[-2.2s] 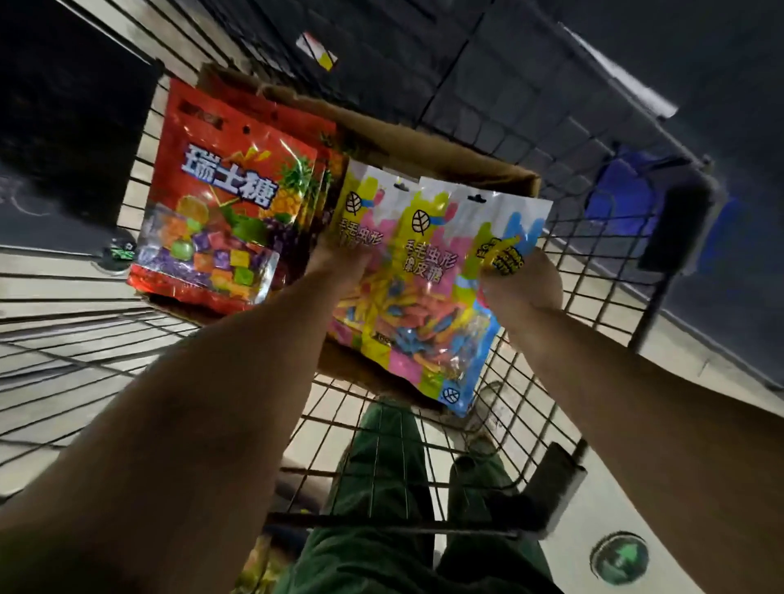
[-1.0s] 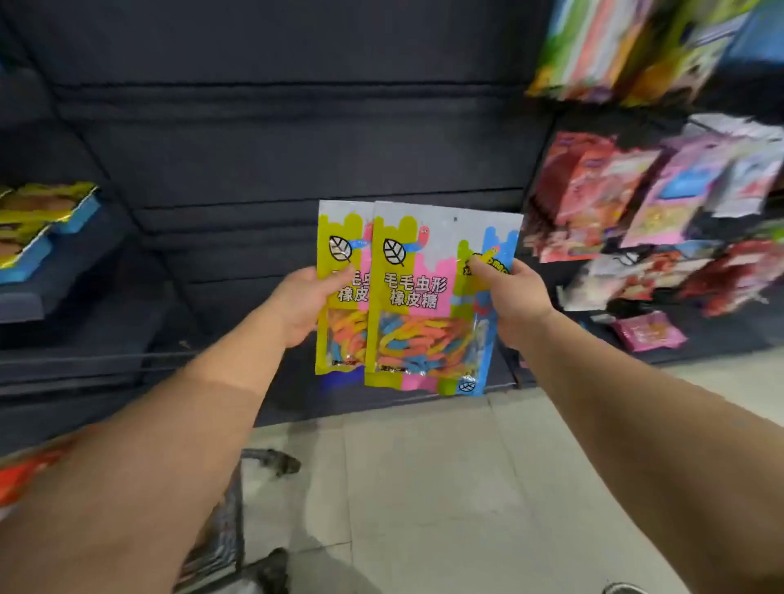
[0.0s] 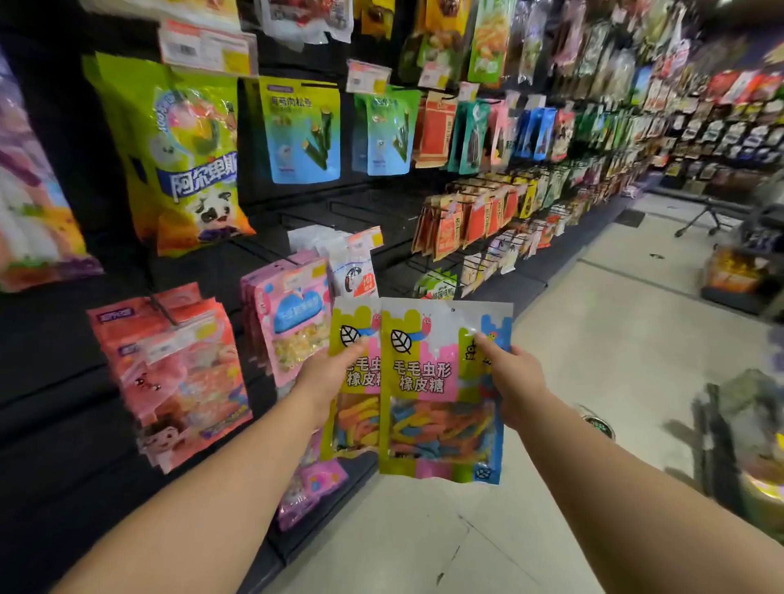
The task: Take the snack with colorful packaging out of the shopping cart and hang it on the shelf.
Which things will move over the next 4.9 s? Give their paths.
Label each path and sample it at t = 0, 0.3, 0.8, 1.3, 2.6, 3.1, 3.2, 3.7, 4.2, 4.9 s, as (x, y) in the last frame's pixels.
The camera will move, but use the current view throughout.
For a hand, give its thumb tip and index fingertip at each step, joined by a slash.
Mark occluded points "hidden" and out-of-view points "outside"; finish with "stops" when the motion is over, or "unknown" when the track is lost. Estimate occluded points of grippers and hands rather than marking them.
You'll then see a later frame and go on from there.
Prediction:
colorful gummy worm bag: (441, 392) (478, 325) (549, 258) (490, 242) (463, 219) (457, 190) (457, 190) (457, 190) (457, 190) hidden
colorful gummy worm bag: (358, 380) (401, 333) (460, 291) (421, 281) (422, 279) (439, 252) (438, 249) (433, 249) (416, 240) (412, 251)
left hand: (371, 332)/(360, 331) (405, 296)/(392, 305) (441, 264)/(423, 275) (397, 264)/(376, 280) (382, 291)/(373, 297) (410, 253)/(396, 267) (413, 244)/(397, 260) (402, 240)/(382, 264) (395, 259)/(379, 274) (355, 391)/(319, 405)
right hand: (470, 334)/(470, 344) (489, 301)/(489, 309) (503, 256)/(503, 264) (451, 245)/(447, 260) (410, 235)/(411, 248) (419, 234)/(413, 246) (415, 241)/(412, 245) (410, 233)/(415, 236) (406, 243)/(406, 243) (357, 375)/(327, 367)

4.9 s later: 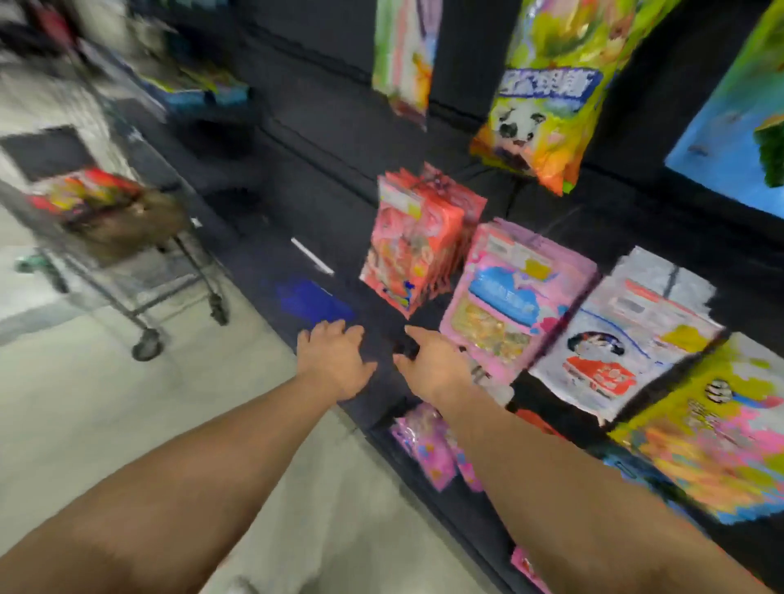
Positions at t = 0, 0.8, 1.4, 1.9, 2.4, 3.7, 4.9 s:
colorful gummy worm bag: hidden hidden (111, 220) (111, 220) (111, 220) (106, 211) (38, 154)
colorful gummy worm bag: hidden hidden hidden hidden hidden (112, 224) (73, 130)
left hand: (379, 360)/(361, 326) (0, 218)/outside (30, 146)/(8, 138) (34, 140)/(29, 136) (72, 167)/(72, 161) (129, 209)/(125, 224) (45, 102)/(107, 133)
right hand: (395, 354)/(406, 326) (23, 205)/(35, 189) (52, 131)/(63, 127) (65, 138)/(75, 137) (91, 166)/(106, 164) (121, 211)/(131, 215) (56, 144)/(61, 153)

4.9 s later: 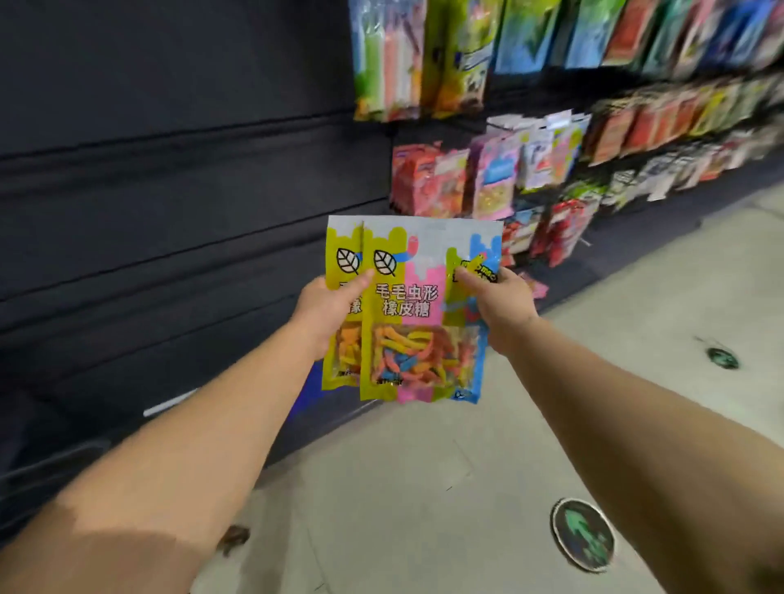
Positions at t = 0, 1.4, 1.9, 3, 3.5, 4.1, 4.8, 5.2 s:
colorful gummy worm bag: (425, 311) (675, 186) (654, 172) (596, 148) (593, 110) (593, 110) hidden hidden
colorful gummy worm bag: (347, 306) (618, 186) (606, 179) (593, 162) (610, 145) (604, 148) (597, 135) hidden
left hand: (382, 268)/(365, 274) (635, 161)/(608, 176) (595, 153)/(562, 177) (571, 150)/(559, 164) (584, 137)/(572, 153) (581, 131)/(557, 156) (569, 187)/(552, 192) (529, 243)/(504, 257)
right hand: (451, 270)/(458, 272) (694, 160)/(689, 172) (660, 146)/(654, 155) (594, 128)/(599, 137) (605, 124)/(603, 138) (594, 129)/(593, 140) (573, 181)/(559, 182) (531, 243)/(506, 238)

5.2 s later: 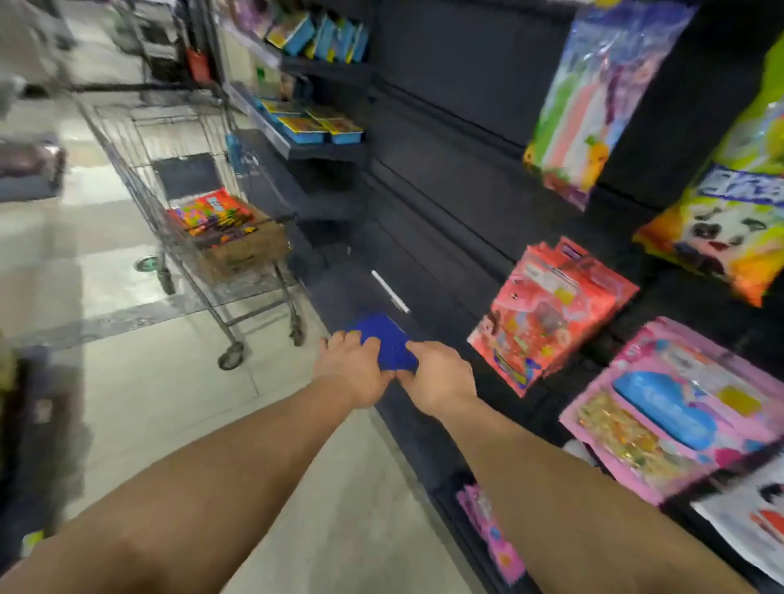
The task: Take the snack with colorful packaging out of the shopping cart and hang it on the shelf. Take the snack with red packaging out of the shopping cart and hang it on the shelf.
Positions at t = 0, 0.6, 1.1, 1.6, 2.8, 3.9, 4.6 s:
left hand: (397, 366)/(375, 340) (219, 249)/(201, 239) (179, 181)/(158, 177) (142, 157)/(133, 154) (189, 183)/(188, 183) (205, 201)/(205, 208) (208, 186)/(208, 192)
right hand: (398, 368)/(407, 344) (226, 244)/(234, 234) (182, 177)/(185, 170) (162, 153)/(174, 151) (209, 189)/(223, 195) (211, 210)/(217, 220) (216, 199)/(219, 208)

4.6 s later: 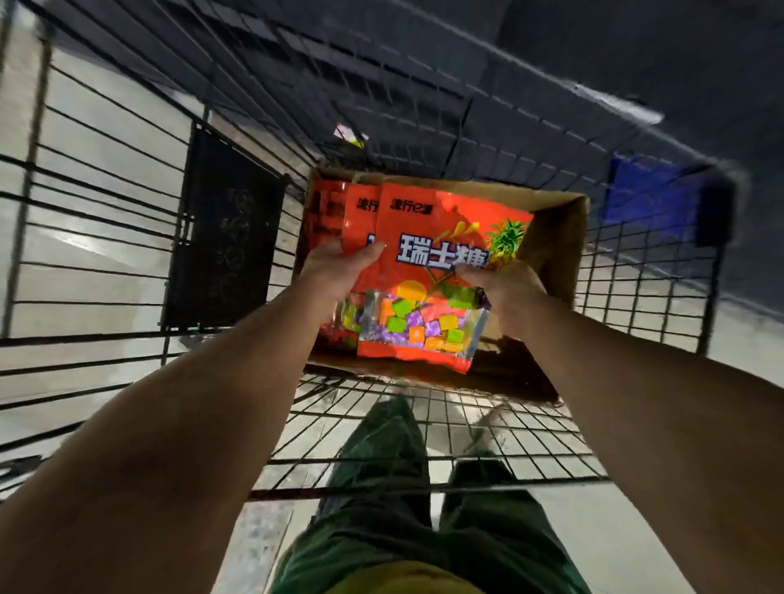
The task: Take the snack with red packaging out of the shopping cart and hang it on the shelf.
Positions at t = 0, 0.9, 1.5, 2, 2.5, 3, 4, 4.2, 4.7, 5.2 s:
red fruit candy bag: (435, 277) hidden hidden hidden hidden hidden outside outside outside hidden
red fruit candy bag: (356, 263) hidden hidden hidden hidden hidden outside outside outside outside

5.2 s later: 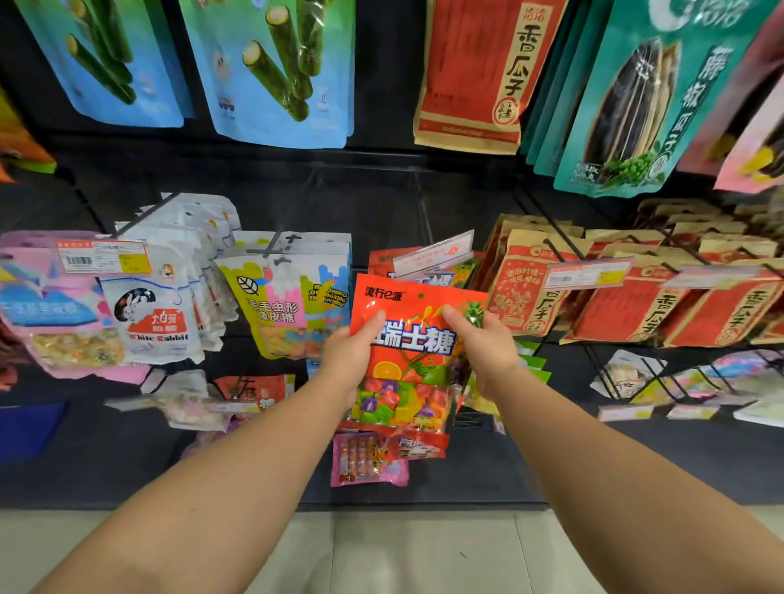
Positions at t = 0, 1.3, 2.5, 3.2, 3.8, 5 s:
red fruit candy bag: (410, 364) (397, 321) hidden hidden hidden hidden
left hand: (387, 314)/(386, 328) (131, 380)/(98, 358) unknown
right hand: (443, 302)/(455, 312) (136, 381)/(143, 339) outside outside outside outside

